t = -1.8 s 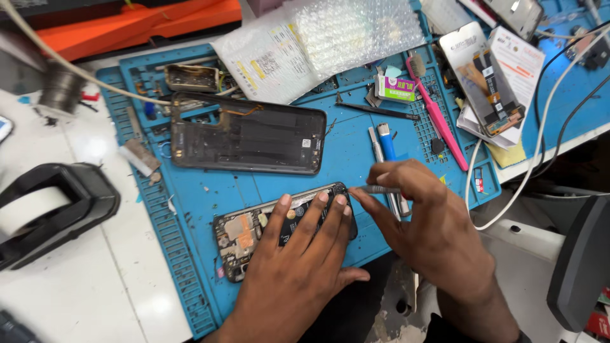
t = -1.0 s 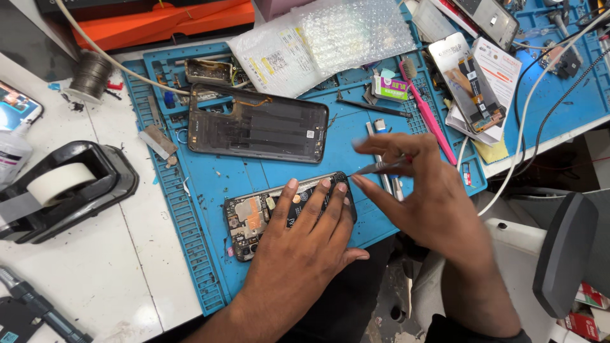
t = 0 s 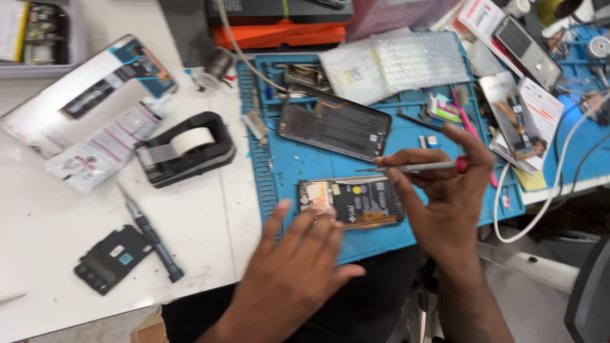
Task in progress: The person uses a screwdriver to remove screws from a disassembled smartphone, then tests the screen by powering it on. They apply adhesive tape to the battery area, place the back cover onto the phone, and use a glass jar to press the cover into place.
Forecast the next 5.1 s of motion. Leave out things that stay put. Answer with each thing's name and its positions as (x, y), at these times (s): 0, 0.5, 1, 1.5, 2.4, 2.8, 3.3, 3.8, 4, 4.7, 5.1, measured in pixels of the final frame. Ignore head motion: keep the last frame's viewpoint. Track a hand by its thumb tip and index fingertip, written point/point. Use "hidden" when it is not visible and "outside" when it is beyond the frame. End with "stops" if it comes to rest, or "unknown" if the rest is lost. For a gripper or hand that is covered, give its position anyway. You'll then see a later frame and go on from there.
silver screwdriver with red cap: (423, 167) (358, 148) (354, 147) (461, 212) (450, 240) (450, 242) (449, 250) (432, 226) (426, 226) (428, 224) (427, 217)
left hand: (359, 274)/(335, 224) (307, 253)/(279, 221) (308, 248)/(279, 217) (329, 267)/(313, 230) (397, 277)/(390, 219) (395, 277)/(390, 221) (394, 272)/(391, 215) (395, 263)/(392, 210) stops
right hand: (391, 172)/(445, 128) (338, 160)/(371, 110) (336, 157)/(370, 107) (439, 209)/(502, 196) (427, 235)/(482, 229) (426, 238)/(481, 232) (417, 244)/(470, 232) (414, 230)/(440, 211) (410, 232)/(440, 216) (414, 220)/(444, 208) (414, 215)/(445, 201)

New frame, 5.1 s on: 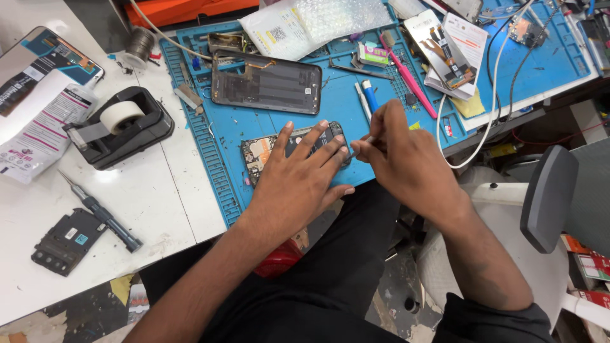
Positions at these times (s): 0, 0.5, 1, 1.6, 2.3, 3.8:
silver screwdriver with red cap: (366, 145) (364, 147) (370, 137) (280, 110) (344, 111) (403, 164)
left hand: (351, 195)/(344, 149) (349, 193)/(342, 152) (350, 200)/(345, 146) (252, 195)/(217, 157) (250, 200)/(217, 163) (240, 208)/(203, 170)
right hand: (355, 146)/(378, 126) (354, 151)/(371, 130) (361, 146)/(373, 108) (267, 127)/(277, 67) (326, 122)/(367, 75) (385, 165)/(426, 155)

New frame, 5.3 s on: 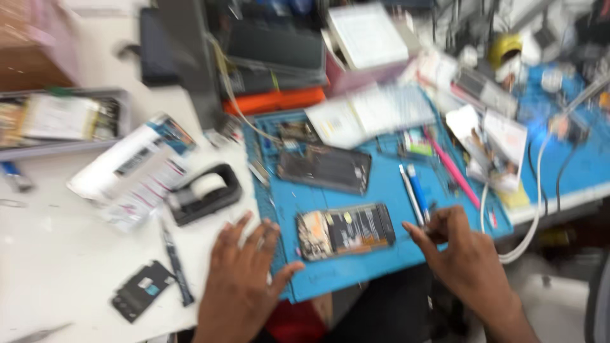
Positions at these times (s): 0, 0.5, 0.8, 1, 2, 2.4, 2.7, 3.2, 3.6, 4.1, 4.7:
silver screwdriver with red cap: (427, 230) hidden hidden hidden (434, 237) (438, 236) (430, 213) (352, 205) (348, 202) (436, 207) (445, 224)
left hand: (300, 266)/(271, 227) (304, 212)/(300, 201) (308, 213)/(305, 201) (309, 222)/(304, 202) (296, 280)/(273, 237) (292, 247)/(280, 218) (313, 254)/(291, 206) (321, 262)/(295, 209) (321, 261)/(293, 206) (332, 276)/(304, 213) (404, 288)/(383, 231)

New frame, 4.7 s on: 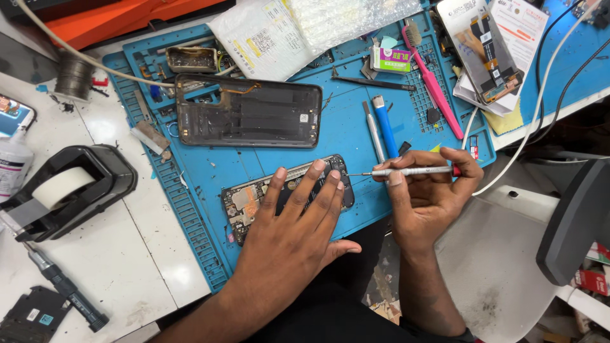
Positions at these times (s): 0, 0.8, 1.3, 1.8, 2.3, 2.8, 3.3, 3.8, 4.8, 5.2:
silver screwdriver with red cap: (412, 171) (402, 158) (401, 158) (382, 162) (355, 153) (357, 143) (356, 145) (360, 143) (366, 136) (361, 136)
left hand: (357, 255)/(336, 187) (358, 254)/(336, 190) (357, 255)/(336, 194) (356, 252)/(336, 192) (356, 249)/(336, 190) (356, 246)/(334, 189) (356, 244)/(334, 189) (357, 245)/(334, 187) (360, 241)/(335, 185) (313, 265)/(284, 209)
right hand: (395, 171)/(443, 154) (381, 159)/(426, 142) (381, 160)/(424, 142) (360, 166)/(393, 141) (344, 166)/(365, 149) (340, 145)/(367, 131) (337, 145)/(367, 123) (341, 140)/(370, 121) (351, 145)/(371, 124) (331, 150)/(360, 85)

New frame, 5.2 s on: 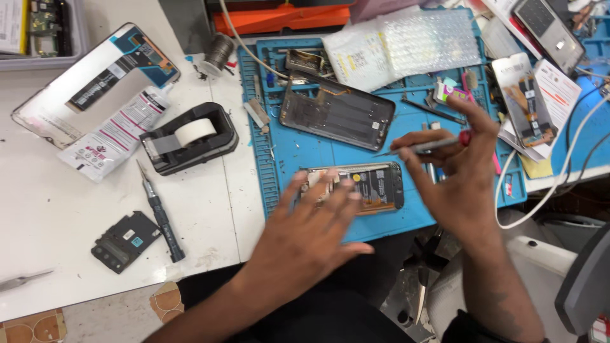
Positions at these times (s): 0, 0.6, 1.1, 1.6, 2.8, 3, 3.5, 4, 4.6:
silver screwdriver with red cap: (431, 146) (387, 150) (459, 190) (449, 195) (441, 211) (442, 211) (457, 206) (450, 197) (433, 198)
left hand: (365, 251)/(348, 198) (313, 235)/(289, 206) (325, 245)/(311, 211) (386, 238)/(382, 206) (383, 226)/(373, 215) (382, 226)/(374, 216) (385, 231)/(374, 199) (394, 250)/(387, 203) (394, 251)/(387, 201)
right hand: (398, 156)/(442, 104) (366, 160)/(412, 116) (444, 186)/(497, 169) (434, 194)/(481, 167) (423, 210)/(478, 182) (421, 210)/(477, 183) (433, 202)/(494, 183) (422, 195)/(486, 174) (411, 199)/(457, 178)

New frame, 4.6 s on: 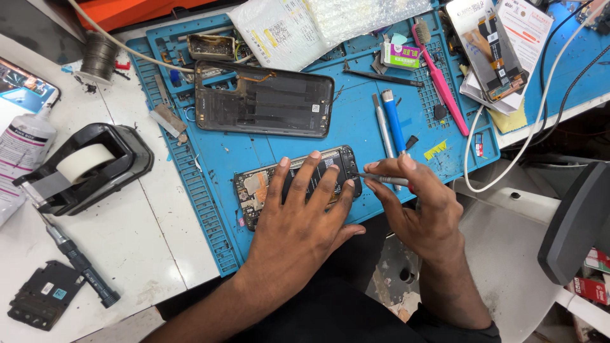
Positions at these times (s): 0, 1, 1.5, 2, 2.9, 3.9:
silver screwdriver with red cap: (389, 179) (379, 144) hidden hidden (387, 159) (392, 174)
left hand: (360, 238)/(347, 186) (365, 212)/(354, 169) (363, 135)/(351, 105) (370, 157)/(354, 115) (248, 221)/(205, 176) (263, 241)/(218, 163)
right hand: (369, 181)/(407, 156) (377, 155)/(394, 133) unknown

